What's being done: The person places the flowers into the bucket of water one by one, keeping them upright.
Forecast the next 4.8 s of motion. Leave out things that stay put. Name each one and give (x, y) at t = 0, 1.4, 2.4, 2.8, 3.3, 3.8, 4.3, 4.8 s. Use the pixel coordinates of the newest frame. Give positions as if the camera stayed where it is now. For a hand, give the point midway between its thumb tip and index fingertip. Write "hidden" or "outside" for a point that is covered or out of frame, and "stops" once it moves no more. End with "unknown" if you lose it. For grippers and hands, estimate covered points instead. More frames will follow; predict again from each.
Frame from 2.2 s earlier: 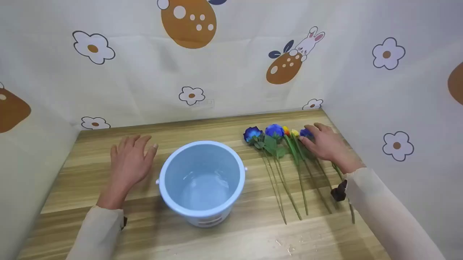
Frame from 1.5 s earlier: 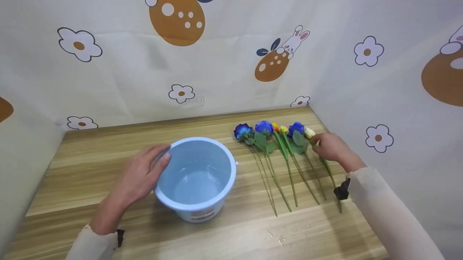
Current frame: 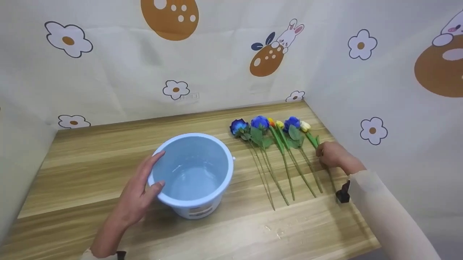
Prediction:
cream-white tulip: (319, 152) (321, 146) (303, 135) (294, 131) (280, 127) (273, 127) (265, 124) (255, 124)
right hand: (318, 160) (315, 154) (295, 142) (287, 139) (274, 134) (266, 133) (257, 130) (247, 130)

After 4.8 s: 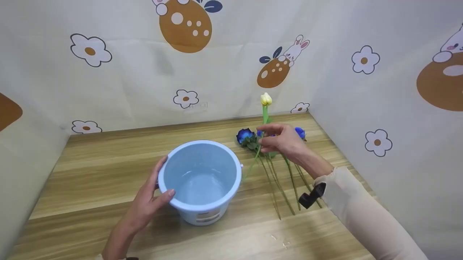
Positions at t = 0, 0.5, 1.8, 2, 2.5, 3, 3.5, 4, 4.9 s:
cream-white tulip: (263, 133) (256, 130) (219, 130) (216, 130) (202, 134) (189, 140) (183, 147) (179, 154) (176, 162)
right hand: (255, 138) (247, 137) (211, 141) (207, 142) (195, 149) (183, 155) (179, 163) (177, 170) (176, 179)

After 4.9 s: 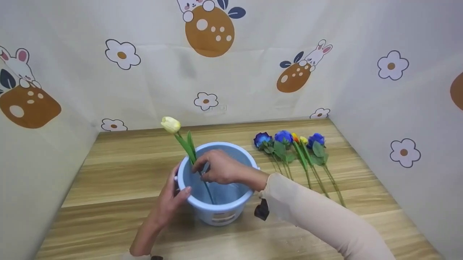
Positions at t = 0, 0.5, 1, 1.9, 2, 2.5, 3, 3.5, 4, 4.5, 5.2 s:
right hand: (194, 178) (198, 176) (211, 159) (254, 141) (260, 141) (283, 142) (292, 147) (302, 156) (309, 160) (313, 163) (320, 172)

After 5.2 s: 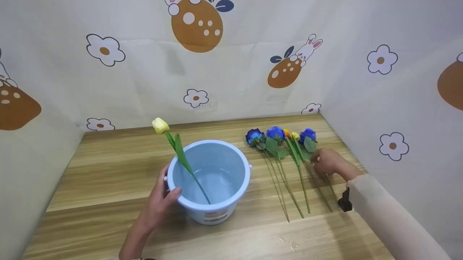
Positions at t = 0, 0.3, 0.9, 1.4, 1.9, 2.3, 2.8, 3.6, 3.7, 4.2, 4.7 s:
blue rose: (318, 163) (318, 163) (321, 162) (323, 158) (310, 150) (298, 146) (287, 145) (266, 143) (264, 143) (250, 137) (233, 131)
right hand: (312, 167) (314, 168) (316, 168) (318, 163) (302, 154) (290, 151) (279, 148) (260, 144) (258, 143) (242, 137) (225, 139)

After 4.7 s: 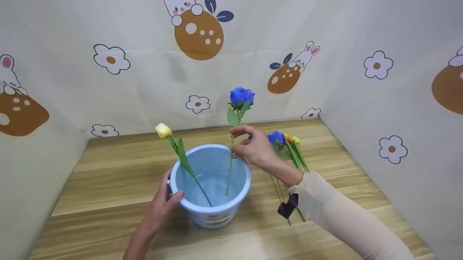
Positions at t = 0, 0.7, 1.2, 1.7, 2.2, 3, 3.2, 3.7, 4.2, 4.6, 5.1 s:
blue rose: (234, 135) (212, 148) (205, 158) (201, 163) (200, 166) stops
right hand: (226, 143) (207, 159) (202, 171) (199, 175) (199, 180) (212, 169) (218, 165) (238, 151) (275, 147) (292, 156) (300, 164)

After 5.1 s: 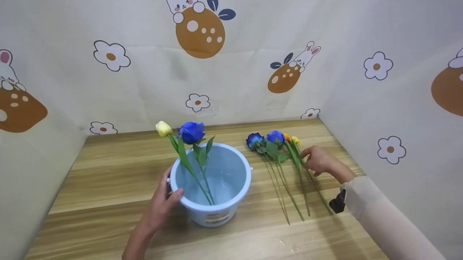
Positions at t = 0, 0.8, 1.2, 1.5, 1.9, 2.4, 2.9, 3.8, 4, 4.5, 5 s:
yellow tulip: (307, 170) (305, 167) (306, 167) (307, 166) (307, 162) (293, 153) (281, 151) (274, 149) (271, 150) (264, 147) (256, 143)
right hand: (299, 164) (303, 173) (303, 173) (307, 173) (304, 168) (289, 158) (274, 156) (264, 151) (262, 150) (257, 145) (250, 141)

